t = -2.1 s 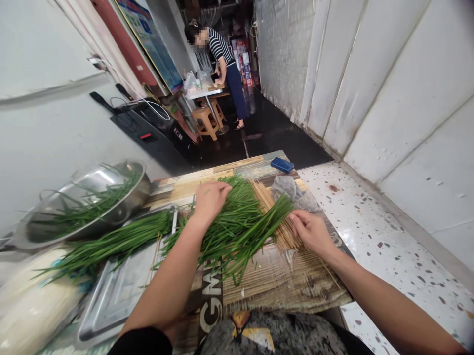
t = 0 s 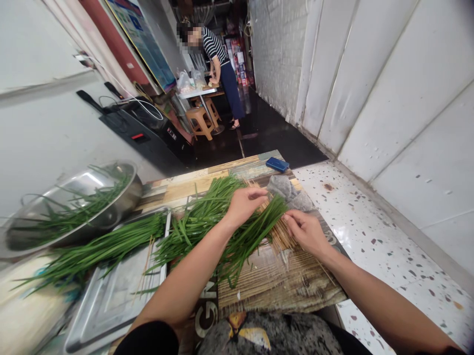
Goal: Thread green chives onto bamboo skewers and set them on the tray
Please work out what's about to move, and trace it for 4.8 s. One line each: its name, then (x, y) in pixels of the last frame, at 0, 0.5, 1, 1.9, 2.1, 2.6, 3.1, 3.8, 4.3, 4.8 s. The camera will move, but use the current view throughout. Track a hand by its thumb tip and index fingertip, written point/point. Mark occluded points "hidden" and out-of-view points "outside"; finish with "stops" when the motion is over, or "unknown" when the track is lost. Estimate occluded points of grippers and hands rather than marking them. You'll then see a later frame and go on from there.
left hand: (268, 198)/(268, 193) (266, 197)/(267, 194) (268, 201)/(272, 197) (253, 205)/(249, 207) (253, 204)/(249, 208) (265, 195)/(268, 195) (268, 194)/(271, 193) (270, 206)/(277, 202) (270, 199)/(272, 195) (264, 199)/(260, 213)

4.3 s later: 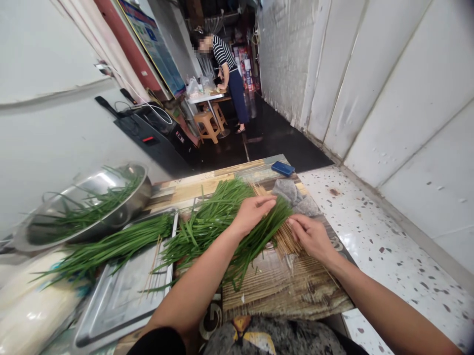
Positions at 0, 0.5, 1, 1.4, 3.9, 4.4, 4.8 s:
bamboo skewer threaded with green chives: (265, 231) (260, 232) (266, 228) (256, 227) (240, 237) (243, 234) (245, 234)
pile of loose green chives: (213, 213) (213, 213) (213, 213) (213, 213) (215, 217) (224, 213) (217, 225)
left hand: (275, 202)/(277, 198) (269, 202)/(265, 216) (259, 217)/(258, 201) (239, 246)/(241, 229) (229, 191)/(216, 187) (228, 202)/(221, 191) (234, 225)/(236, 196)
right hand: (290, 220)/(286, 227) (293, 224)/(288, 222) (297, 217)/(293, 215) (284, 234)/(281, 233) (269, 227)/(268, 231) stops

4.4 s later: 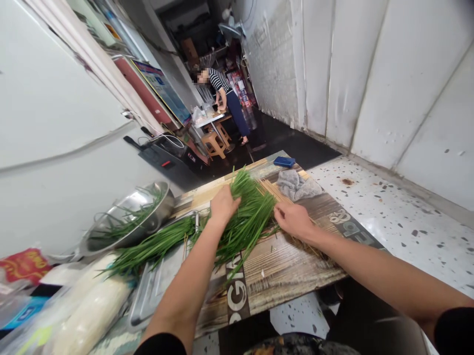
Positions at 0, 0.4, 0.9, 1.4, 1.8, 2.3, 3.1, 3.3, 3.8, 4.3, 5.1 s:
pile of loose green chives: (236, 205) (232, 213) (224, 217) stops
left hand: (239, 196)/(232, 188) (247, 215)/(245, 189) (244, 199)/(246, 199) (243, 218)/(246, 217) (254, 201)/(257, 197) (248, 195)/(248, 194) (248, 195)/(249, 193) (248, 195)/(249, 193) (249, 195)/(249, 193) (249, 196)/(250, 193) (257, 201)/(262, 199)

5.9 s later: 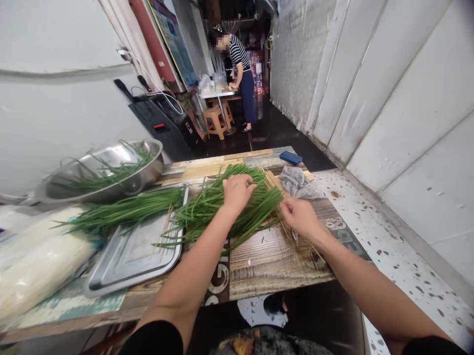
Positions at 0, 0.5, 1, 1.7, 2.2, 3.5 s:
left hand: (256, 186)/(254, 184) (260, 181)/(261, 180) (260, 184)/(261, 178) (259, 182)/(259, 180) (262, 185)/(265, 183) (255, 189)/(257, 191)

